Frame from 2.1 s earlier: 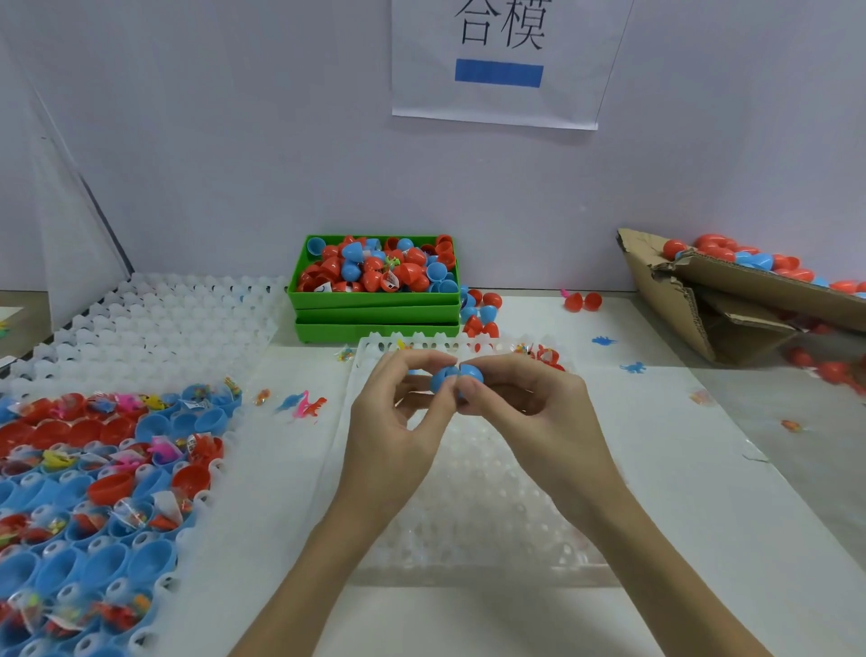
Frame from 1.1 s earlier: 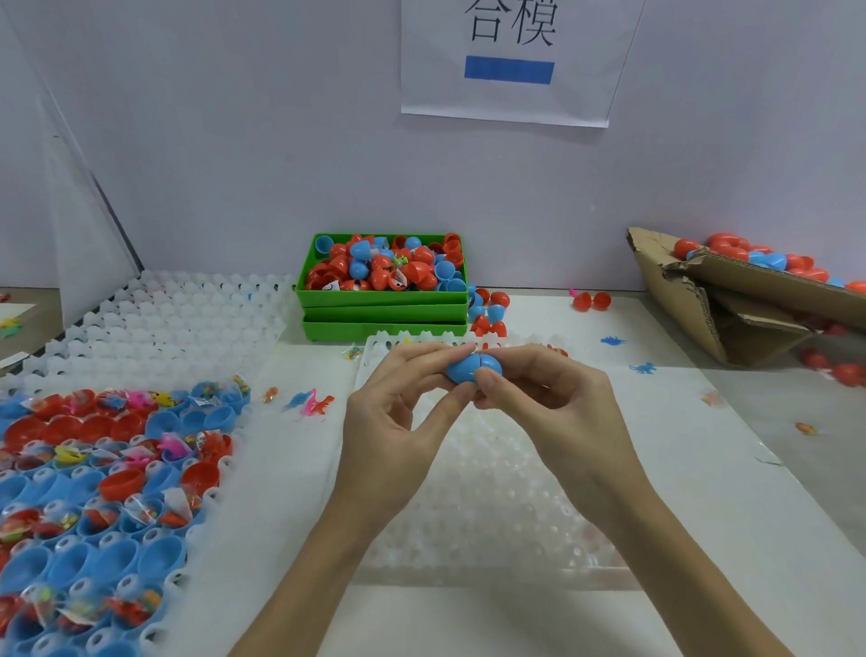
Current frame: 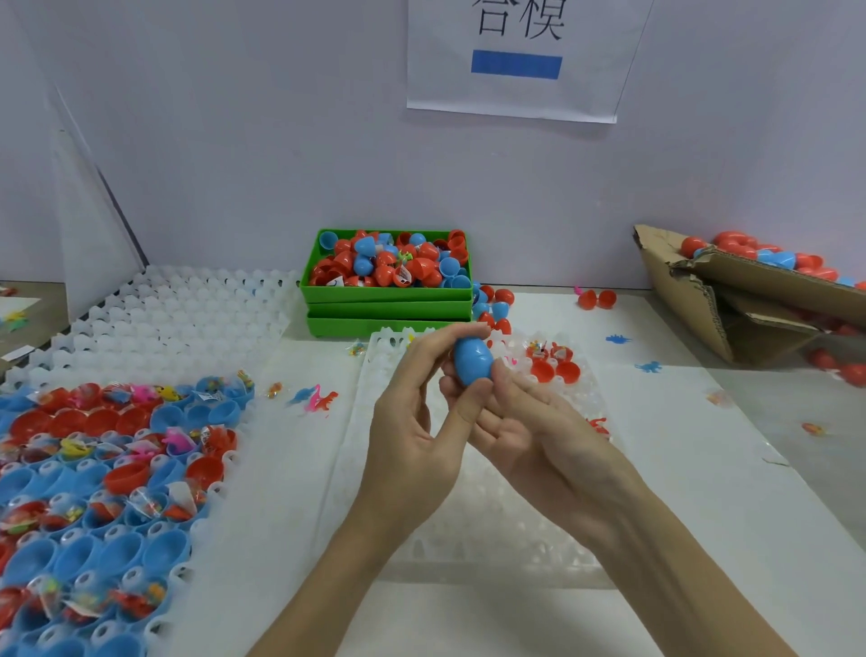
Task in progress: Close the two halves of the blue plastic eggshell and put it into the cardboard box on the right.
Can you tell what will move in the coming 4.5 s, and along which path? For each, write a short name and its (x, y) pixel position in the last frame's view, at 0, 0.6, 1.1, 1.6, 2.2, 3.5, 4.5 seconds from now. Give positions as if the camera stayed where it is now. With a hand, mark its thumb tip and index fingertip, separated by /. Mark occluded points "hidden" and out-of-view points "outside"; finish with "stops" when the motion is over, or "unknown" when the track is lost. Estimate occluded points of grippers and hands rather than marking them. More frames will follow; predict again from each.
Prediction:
left hand: (477, 380)/(476, 331) (487, 370)/(477, 326) (480, 371)/(471, 341) (472, 366)/(477, 327) (457, 367)/(461, 331) (479, 384)/(459, 340) (475, 387)/(469, 326)
right hand: (490, 361)/(448, 355) (499, 362)/(441, 363) (490, 358)/(431, 370) (487, 354)/(446, 352) (493, 364)/(479, 349) (471, 385)/(482, 347) (476, 367)/(458, 355)

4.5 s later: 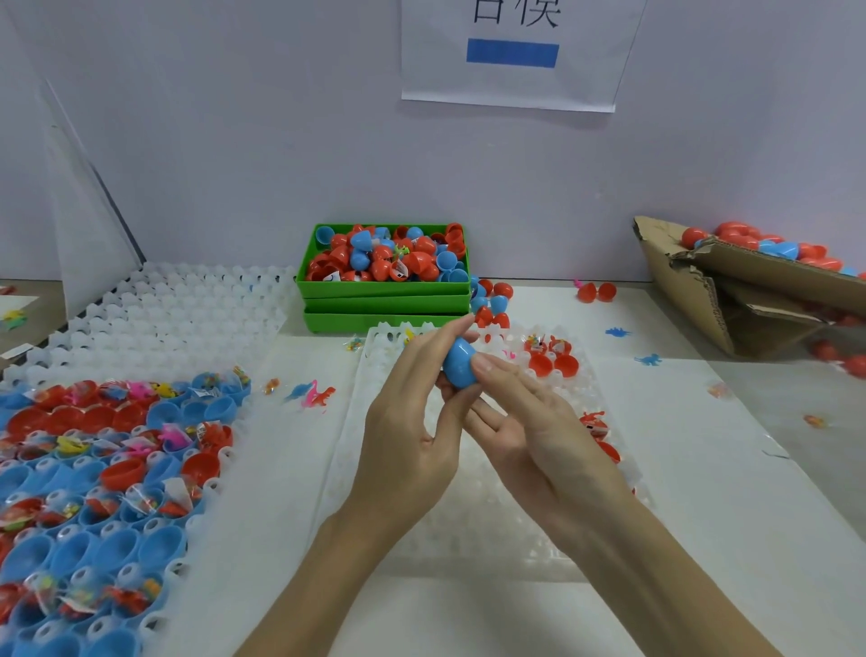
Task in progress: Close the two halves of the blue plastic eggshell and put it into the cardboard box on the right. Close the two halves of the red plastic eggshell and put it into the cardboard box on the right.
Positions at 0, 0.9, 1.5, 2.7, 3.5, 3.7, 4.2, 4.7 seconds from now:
blue plastic eggshell: (461, 363) (461, 363) (461, 359) (479, 355) (694, 204) (694, 234) stops
left hand: (470, 382)/(464, 320) (474, 384)/(451, 314) (478, 377)/(454, 324) (456, 349)/(487, 315) (414, 352)/(447, 368) (431, 361)/(458, 377) (449, 372)/(468, 392) (463, 382)/(464, 373)
right hand: (471, 361)/(453, 349) (475, 362)/(454, 350) (479, 366)/(427, 365) (474, 372)/(482, 337) (671, 213)/(651, 217) (617, 269)/(600, 263) (539, 372)/(532, 359) (532, 355)/(526, 348)

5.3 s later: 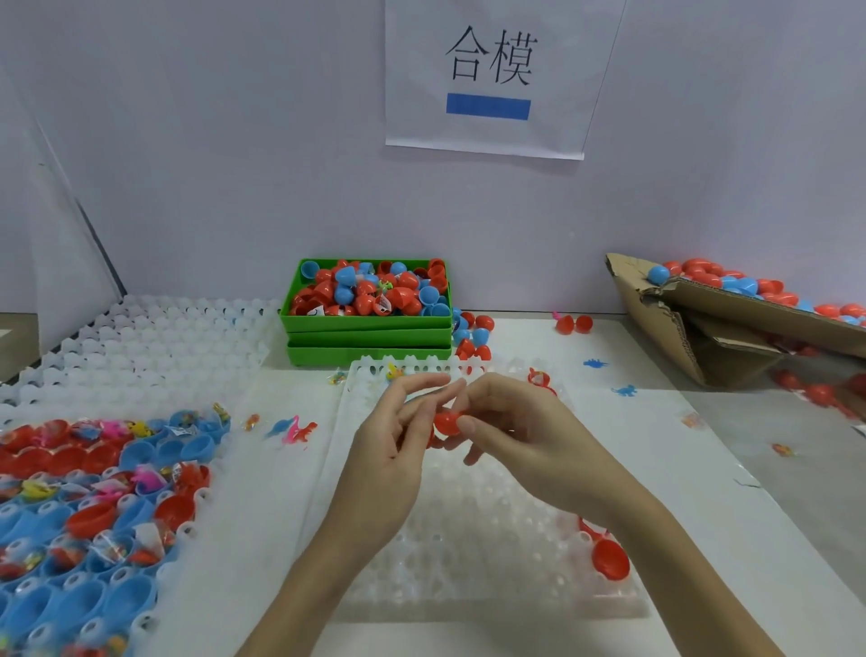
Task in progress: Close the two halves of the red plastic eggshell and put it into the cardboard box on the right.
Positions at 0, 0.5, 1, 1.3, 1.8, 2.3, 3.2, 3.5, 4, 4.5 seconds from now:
red plastic eggshell: (445, 425) (444, 405) (436, 404) (451, 399) (442, 391) (440, 386) (421, 390) (426, 392) (434, 401) (426, 395)
left hand: (433, 394)/(453, 375) (432, 397)/(416, 351) (416, 386)/(420, 379) (437, 403)/(452, 388) (435, 400)/(426, 369) (440, 401)/(434, 356) (449, 402)/(433, 346) (440, 397)/(439, 346) (456, 403)/(447, 369) (449, 397)/(445, 362)
right hand: (462, 419)/(454, 417) (461, 412)/(451, 384) (449, 410)/(445, 379) (455, 402)/(445, 356) (450, 399)/(446, 372) (455, 394)/(447, 364) (443, 385)/(403, 380) (449, 392)/(410, 386) (457, 387)/(399, 401) (451, 375)/(402, 392)

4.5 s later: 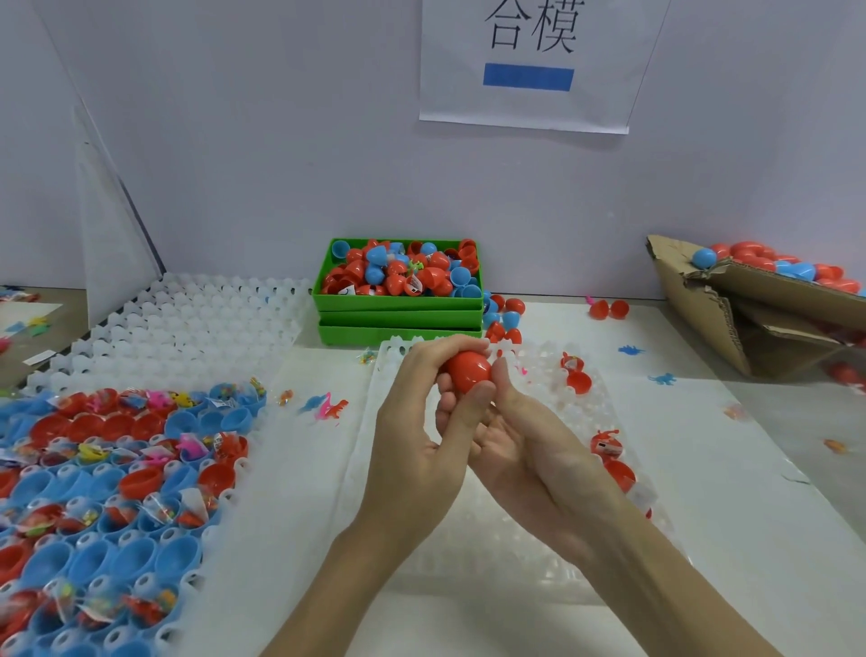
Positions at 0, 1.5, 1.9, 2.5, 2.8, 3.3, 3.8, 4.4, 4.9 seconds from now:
left hand: (488, 376)/(484, 341) (474, 376)/(474, 333) (479, 383)/(471, 317) (478, 395)/(462, 344) (484, 401)/(463, 344) (484, 398)/(460, 339) (485, 391)/(463, 326) (485, 388)/(487, 337) (490, 389)/(459, 347)
right hand: (490, 355)/(439, 371) (496, 364)/(483, 350) (493, 366)/(481, 353) (481, 374)/(467, 367) (488, 374)/(470, 368) (485, 377)/(471, 371) (481, 370)/(467, 369) (489, 383)/(445, 369) (485, 364)/(427, 384)

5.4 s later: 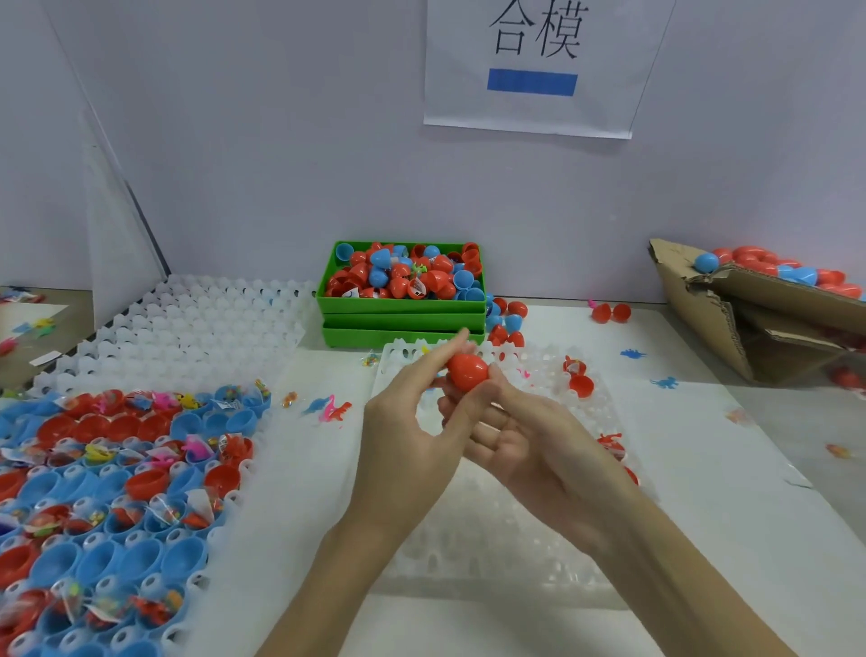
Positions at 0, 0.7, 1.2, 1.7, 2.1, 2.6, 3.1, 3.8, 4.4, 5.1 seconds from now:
red plastic eggshell: (579, 379) (579, 379) (589, 379) (517, 394) (516, 388) (498, 384) (509, 373) (500, 383) (494, 378) (499, 384)
left hand: (494, 387)/(466, 331) (441, 381)/(447, 391) (461, 401)/(472, 415) (478, 397)/(466, 373) (486, 398)/(493, 372) (475, 391)/(481, 348) (482, 391)/(484, 353) (496, 402)/(477, 366) (490, 393)/(474, 357) (481, 383)/(462, 361)
right hand: (484, 369)/(450, 377) (548, 284)/(530, 291) (585, 392)/(574, 382) (540, 405)/(529, 401) (520, 393)/(509, 374) (484, 400)/(488, 373) (507, 380)/(494, 358) (505, 382)/(489, 368) (505, 381)/(491, 367) (496, 387)/(483, 368)

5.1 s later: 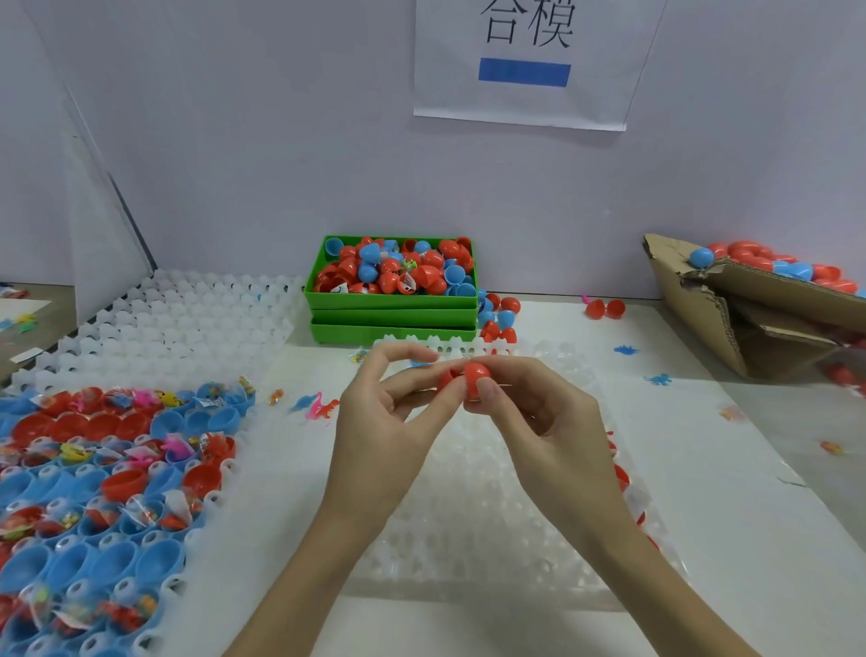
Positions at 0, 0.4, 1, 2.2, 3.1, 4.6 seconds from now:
left hand: (466, 379)/(448, 356) (480, 390)/(463, 356) (476, 393)/(465, 338) (475, 393)/(463, 338) (488, 400)/(462, 345) (471, 392)/(451, 329)
right hand: (483, 383)/(470, 363) (485, 377)/(475, 360) (492, 376)/(472, 360) (484, 376)/(460, 368) (485, 371)/(445, 371) (486, 374)/(466, 363)

